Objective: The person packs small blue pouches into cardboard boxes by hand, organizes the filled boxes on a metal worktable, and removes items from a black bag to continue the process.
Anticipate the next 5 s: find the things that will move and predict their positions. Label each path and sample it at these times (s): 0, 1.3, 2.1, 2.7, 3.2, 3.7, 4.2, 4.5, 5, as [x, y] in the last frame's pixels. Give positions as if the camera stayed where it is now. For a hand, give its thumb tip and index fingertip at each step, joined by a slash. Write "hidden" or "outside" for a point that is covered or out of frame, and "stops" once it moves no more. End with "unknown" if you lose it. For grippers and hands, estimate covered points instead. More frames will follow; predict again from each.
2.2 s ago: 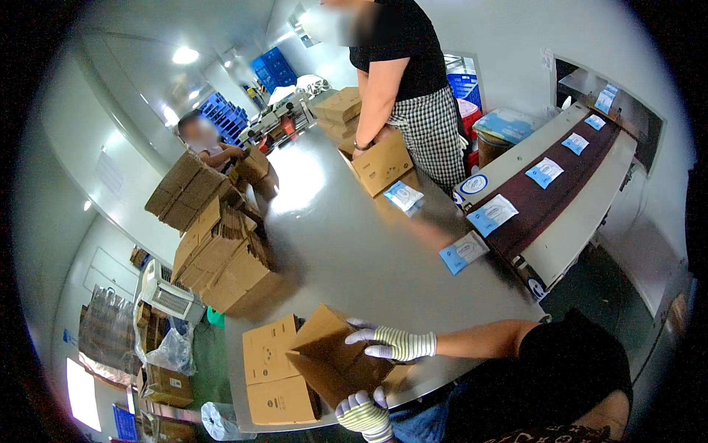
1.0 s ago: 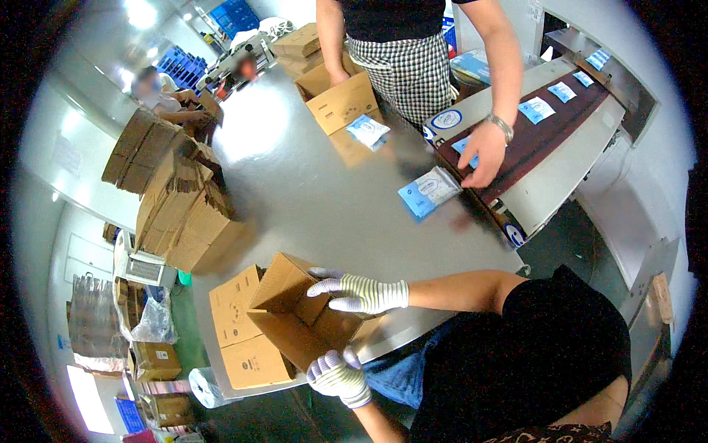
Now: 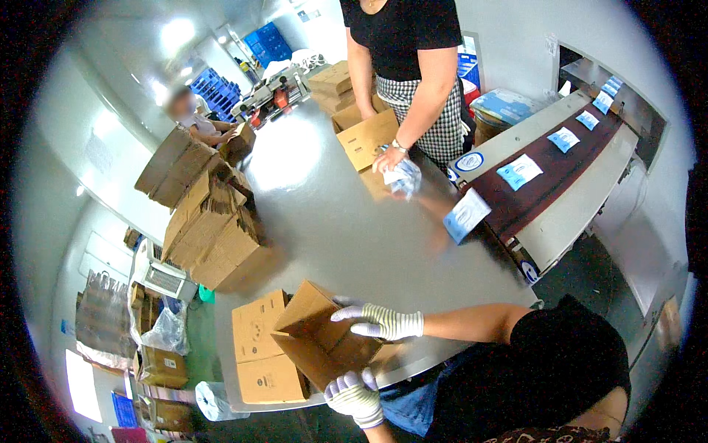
open brown cardboard box: [325, 336] [327, 338] [334, 338] [333, 336] [329, 339] [341, 332] [339, 343] stops
bunch of blue and white pouches: hidden [451, 230] [451, 230] [454, 234] [443, 295] [358, 353] [369, 360] [378, 353] [378, 353]
left hand: [366, 367]/[356, 380] [367, 368]/[355, 383] [368, 371]/[355, 380] [366, 368]/[352, 376] [370, 368]/[356, 377] [408, 371]/[393, 377] [409, 378]/[399, 384] [401, 372]/[392, 381] [393, 372]/[385, 380]
right hand: [353, 334]/[334, 320] [351, 333]/[331, 318] [423, 225]/[422, 206] [460, 239]/[455, 220] [447, 308]/[431, 298] [372, 345]/[338, 334] [393, 376]/[372, 370] [433, 299]/[420, 281] [460, 204]/[455, 193]

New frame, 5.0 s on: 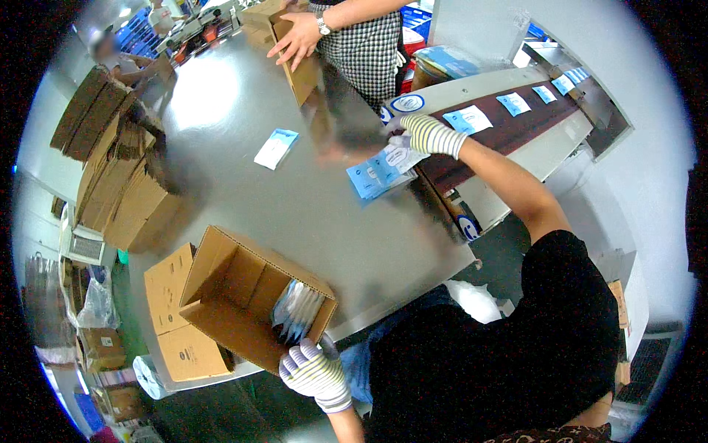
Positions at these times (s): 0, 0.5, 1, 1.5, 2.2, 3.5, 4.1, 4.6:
open brown cardboard box: [258, 299] [243, 303] [241, 312] [242, 323] [256, 321] [256, 308] [252, 307] [253, 301]
bunch of blue and white pouches: [379, 174] [379, 174] [386, 213] [352, 246] [287, 314] [278, 301] stops
bunch of blue and white pouches: hidden hidden hidden hidden [385, 176] [385, 176] [386, 243] [373, 219]
left hand: [316, 335]/[308, 346] [313, 333]/[303, 343] [321, 339]/[310, 353] [323, 344]/[313, 359] [339, 349]/[330, 357] [317, 349]/[313, 352] [328, 344]/[310, 346] [340, 337]/[322, 339]
right hand: [393, 145]/[388, 134] [384, 149]/[374, 140] [393, 228]/[378, 211] [358, 260]/[342, 264] [291, 306]/[272, 297] [394, 149]/[386, 134] [409, 246]/[403, 223] [370, 229]/[358, 208]

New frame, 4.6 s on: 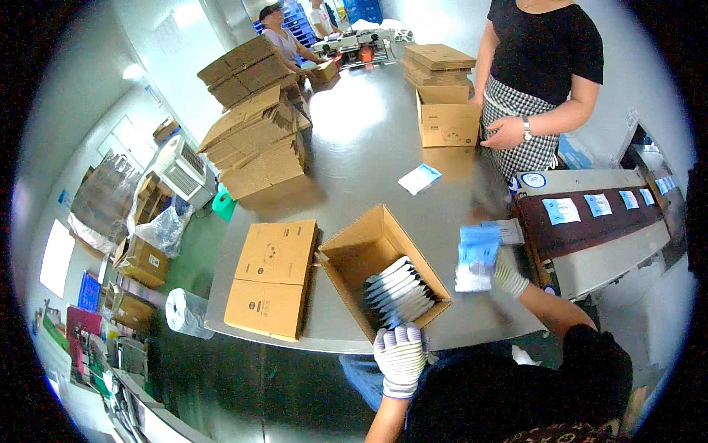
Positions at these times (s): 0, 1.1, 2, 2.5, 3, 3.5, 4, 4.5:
open brown cardboard box: [383, 275] [394, 289] [388, 280] [358, 228] [333, 95] hidden hidden hidden
bunch of blue and white pouches: [478, 258] [380, 272] [380, 272] hidden hidden hidden hidden hidden
left hand: [423, 334]/[411, 328] [418, 350]/[399, 342] [411, 346]/[397, 333] [350, 373]/[336, 363] [309, 346]/[277, 335] [297, 319]/[296, 318] [296, 300]/[294, 300] [278, 278]/[273, 273]
right hand: [472, 266]/[468, 248] [417, 355]/[416, 329] [411, 346]/[411, 329] [363, 258]/[355, 232] [394, 325]/[384, 305] [409, 315]/[397, 304] [409, 303]/[397, 294] [423, 198]/[416, 194]

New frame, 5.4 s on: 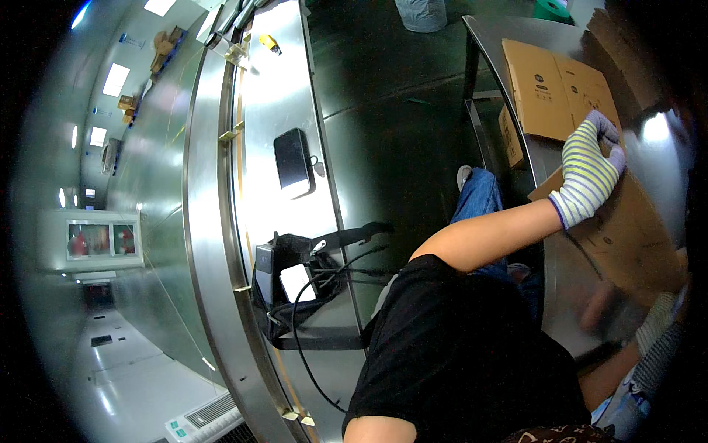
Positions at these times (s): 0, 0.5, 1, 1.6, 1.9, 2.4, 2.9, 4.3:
foldable printed cardboard box: [619, 227] [621, 226] [613, 217] [646, 178] [620, 232] [622, 223] [687, 268] [680, 250]
left hand: [614, 152]/[609, 142] [629, 170]/[629, 159] [627, 233]/[620, 227] [654, 189]/[648, 191] [579, 235]/[580, 236] [615, 218]/[615, 214] [581, 236]/[590, 225] [575, 231]/[575, 209]
right hand: [672, 288]/[679, 277] [673, 274]/[682, 258] [646, 252]/[649, 232] unknown

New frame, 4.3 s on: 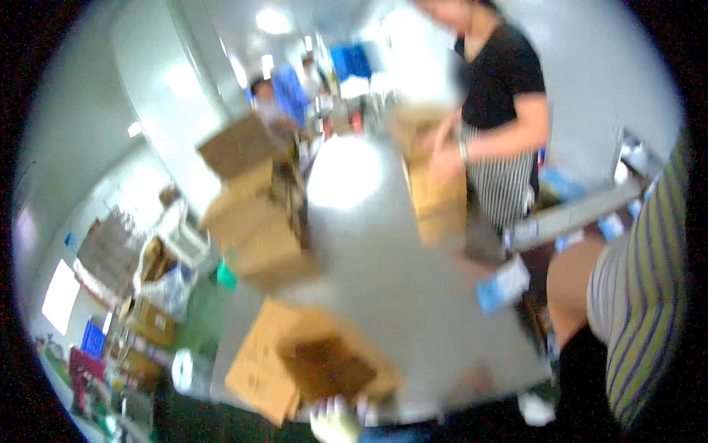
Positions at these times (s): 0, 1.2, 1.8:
foldable printed cardboard box: [326, 357] [342, 355] [338, 355]
right hand: [422, 348]/[412, 311] [438, 369]/[432, 350] [486, 281]/[482, 270]

